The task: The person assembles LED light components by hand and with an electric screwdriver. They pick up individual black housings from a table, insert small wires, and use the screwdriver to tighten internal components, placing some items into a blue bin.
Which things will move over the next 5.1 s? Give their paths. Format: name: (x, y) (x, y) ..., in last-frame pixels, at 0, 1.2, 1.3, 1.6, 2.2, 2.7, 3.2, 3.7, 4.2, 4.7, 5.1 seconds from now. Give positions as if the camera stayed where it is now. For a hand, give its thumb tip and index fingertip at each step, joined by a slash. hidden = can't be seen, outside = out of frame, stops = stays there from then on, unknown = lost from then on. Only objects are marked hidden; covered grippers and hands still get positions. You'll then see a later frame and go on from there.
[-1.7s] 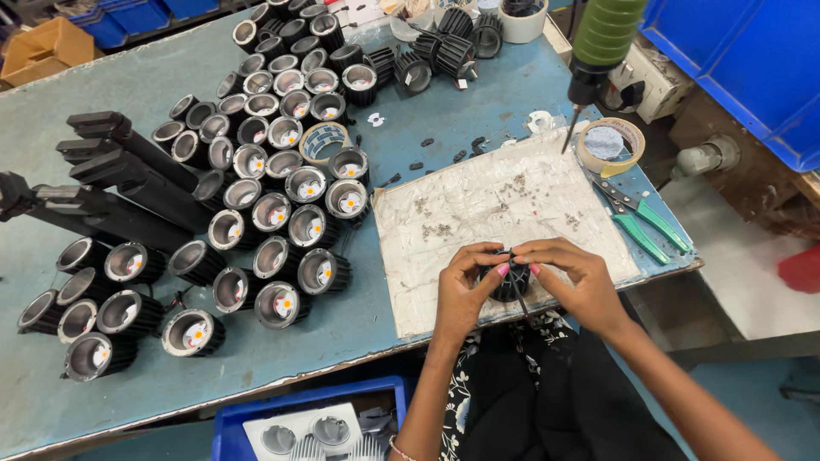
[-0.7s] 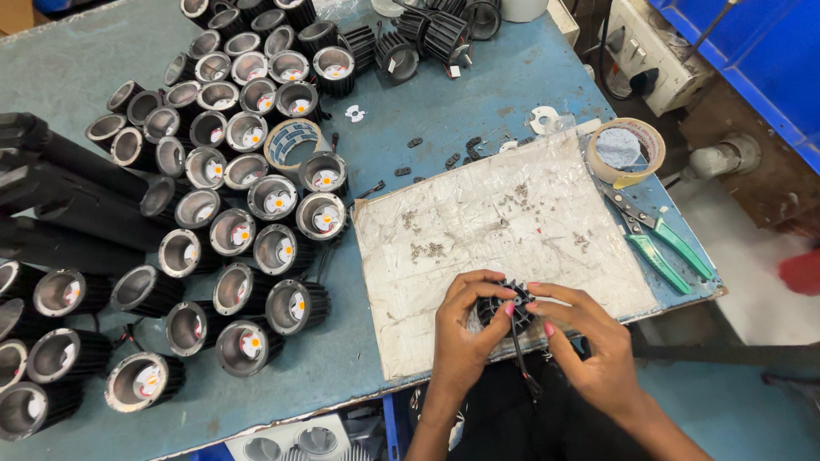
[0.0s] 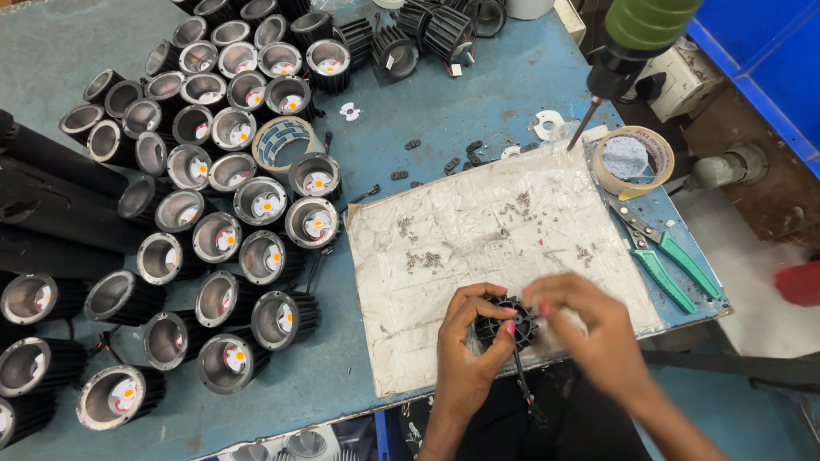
black finned LED housing with wire: (502, 323) (504, 331) (505, 331) (507, 333) (508, 339) (507, 338) (507, 337) (510, 339) (504, 334) stops
green electric screwdriver: (637, 32) (637, 32) (637, 32) (637, 32) (734, 24) (786, 27) (803, 18) (809, 21) (800, 96) outside (745, 217)
right hand: (542, 311)/(532, 308) (671, 122)/(662, 117) (682, 108)/(673, 106) (662, 103)/(661, 98) (608, 194)/(615, 187) (643, 202)/(668, 180) (675, 190)/(685, 174) (755, 91)/outside outside/(802, 27) outside/(663, 212) (735, 255)/(610, 210)

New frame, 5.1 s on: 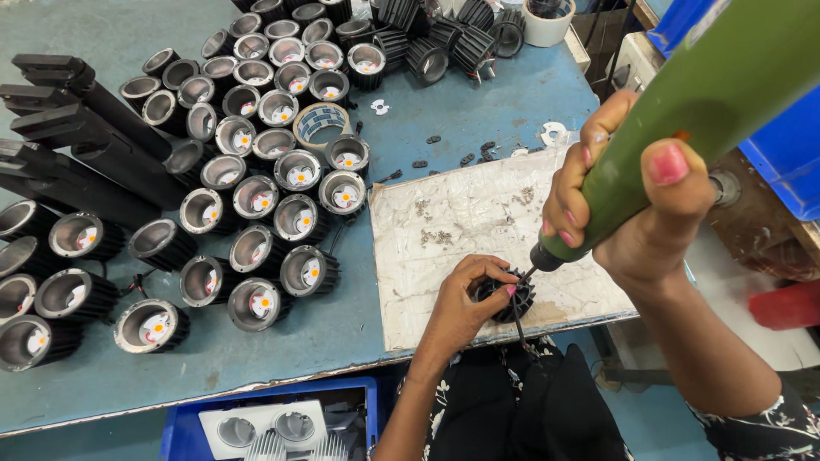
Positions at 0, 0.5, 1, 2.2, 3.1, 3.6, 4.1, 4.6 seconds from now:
green electric screwdriver: (673, 115) (679, 126) (695, 151) (715, 160) (758, 176) (767, 176) (782, 203) (772, 219)
left hand: (512, 291)/(513, 284) (512, 294)/(514, 285) (513, 291)/(513, 286) (512, 295)/(514, 280) (526, 327)/(510, 294) stops
right hand: (672, 154)/(600, 156) (644, 149)/(590, 163) (610, 180)/(574, 177) (612, 167)/(575, 164) (634, 184)/(587, 174) (656, 166)/(593, 180) (639, 192)/(570, 218) (635, 195)/(569, 220)

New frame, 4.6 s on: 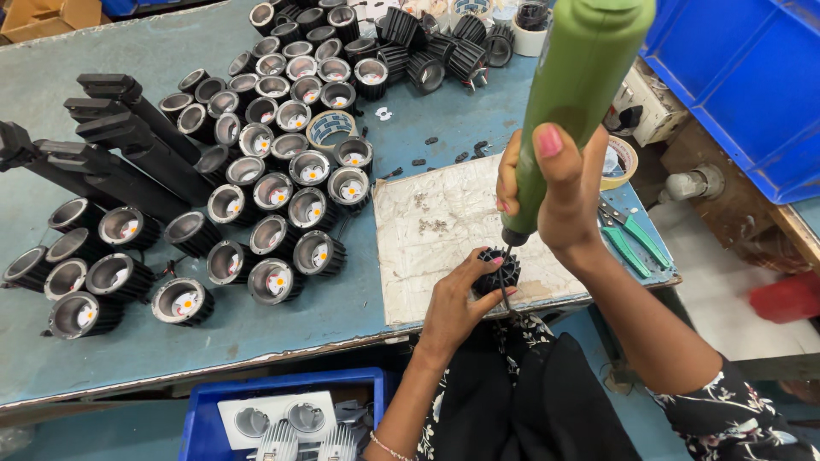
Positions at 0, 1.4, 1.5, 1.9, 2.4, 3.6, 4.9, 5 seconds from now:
green electric screwdriver: (568, 100) (559, 90) (563, 90) (559, 95) (705, 61) (798, 73) (658, 86) (645, 93)
left hand: (511, 293)/(495, 263) (513, 293)/(496, 262) (512, 293)/(495, 263) (514, 293)/(497, 266) (483, 297)/(494, 257) (513, 191)/(509, 189) (490, 268)/(476, 233) (488, 269)/(473, 235)
right hand: (545, 130)/(519, 170) (541, 111)/(519, 156) (546, 110)/(521, 163) (542, 121)/(518, 171) (786, 49)/(664, 81) outside/(735, 113) (782, 94)/(624, 95) (754, 98)/(610, 100)

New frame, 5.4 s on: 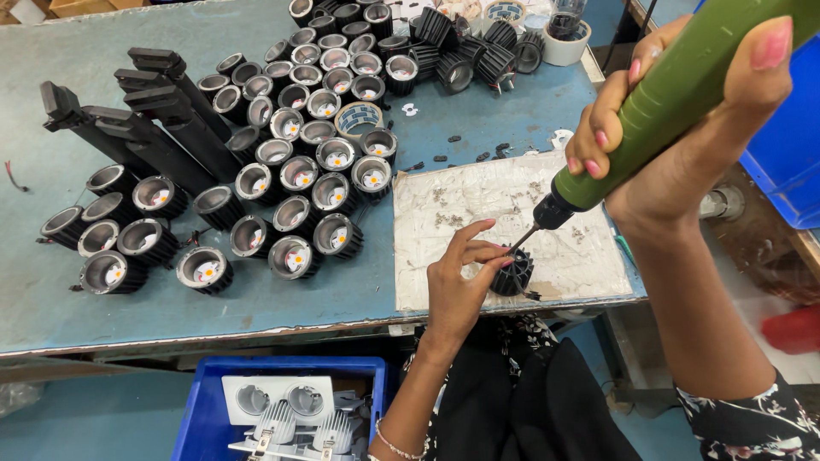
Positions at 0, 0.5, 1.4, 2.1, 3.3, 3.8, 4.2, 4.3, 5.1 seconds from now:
green electric screwdriver: (673, 90) (672, 99) (756, 108) (719, 127) (630, 136) (613, 133) (600, 125) (592, 126) (633, 124)
left hand: (502, 258)/(491, 222) (512, 258)/(487, 229) (524, 294)/(511, 217) (510, 264)/(516, 249) (517, 259)/(512, 255) (517, 260)/(511, 256) (517, 260)/(512, 256) (517, 259)/(512, 254) (536, 290)/(528, 256)
right hand: (784, 93)/(640, 100) (776, 97)/(634, 104) (807, 67)/(768, 86) (770, 68)/(744, 92) (693, 141)/(615, 135) (662, 136)/(601, 123) (620, 133)/(576, 132) (611, 125)/(571, 131) (667, 123)/(607, 130)

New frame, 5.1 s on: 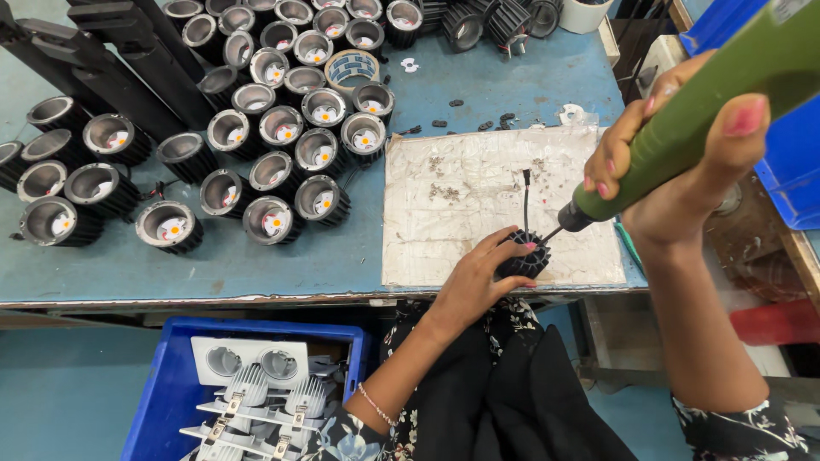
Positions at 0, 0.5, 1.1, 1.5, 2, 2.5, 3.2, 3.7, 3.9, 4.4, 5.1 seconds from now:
left hand: (534, 284)/(529, 247) (535, 284)/(528, 247) (537, 280)/(528, 249) (535, 256)/(530, 242) (540, 251)/(527, 245) (541, 252)/(528, 243) (541, 288)/(527, 250) (542, 280)/(527, 249) (542, 281)/(527, 250) (542, 281)/(527, 250) (544, 279)/(503, 234)
right hand: (755, 119)/(655, 119) (758, 121)/(656, 122) (758, 123)/(659, 122) (759, 122)/(658, 119) (744, 124)/(653, 123) (765, 119)/(661, 118) (763, 119)/(662, 123) (731, 117)/(647, 120) (742, 117)/(651, 120) (764, 118)/(647, 124) (770, 123)/(653, 118)

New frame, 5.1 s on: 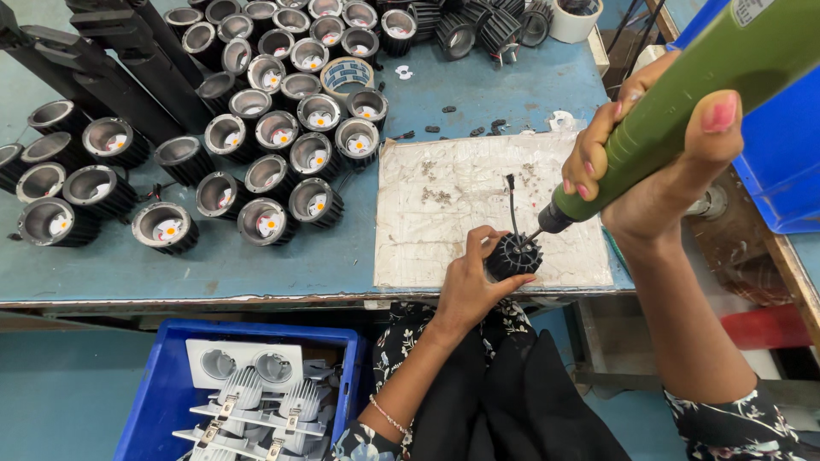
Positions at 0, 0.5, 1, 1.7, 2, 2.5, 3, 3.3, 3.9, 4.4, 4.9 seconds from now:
green electric screwdriver: (676, 113) (665, 113) (661, 114) (664, 112) (671, 116) (659, 121) (652, 117) (648, 108) (659, 111) (723, 103) (792, 118)
left hand: (533, 279)/(493, 234) (535, 279)/(495, 232) (536, 281)/(511, 232) (537, 281)/(512, 234) (538, 282)/(511, 233) (539, 282)/(513, 233) (537, 284)/(515, 235) (538, 281)/(514, 233) (537, 283)/(511, 234) (536, 285)/(513, 235) (548, 271)/(513, 253)
right hand: (728, 119)/(630, 119) (657, 127)/(626, 128) (574, 135)/(650, 102) (623, 149)/(712, 86) (650, 154)/(654, 101) (689, 160)/(606, 135) (702, 155)/(603, 135) (682, 139)/(593, 135) (712, 140)/(594, 137) outside/(678, 114) outside/(759, 112)

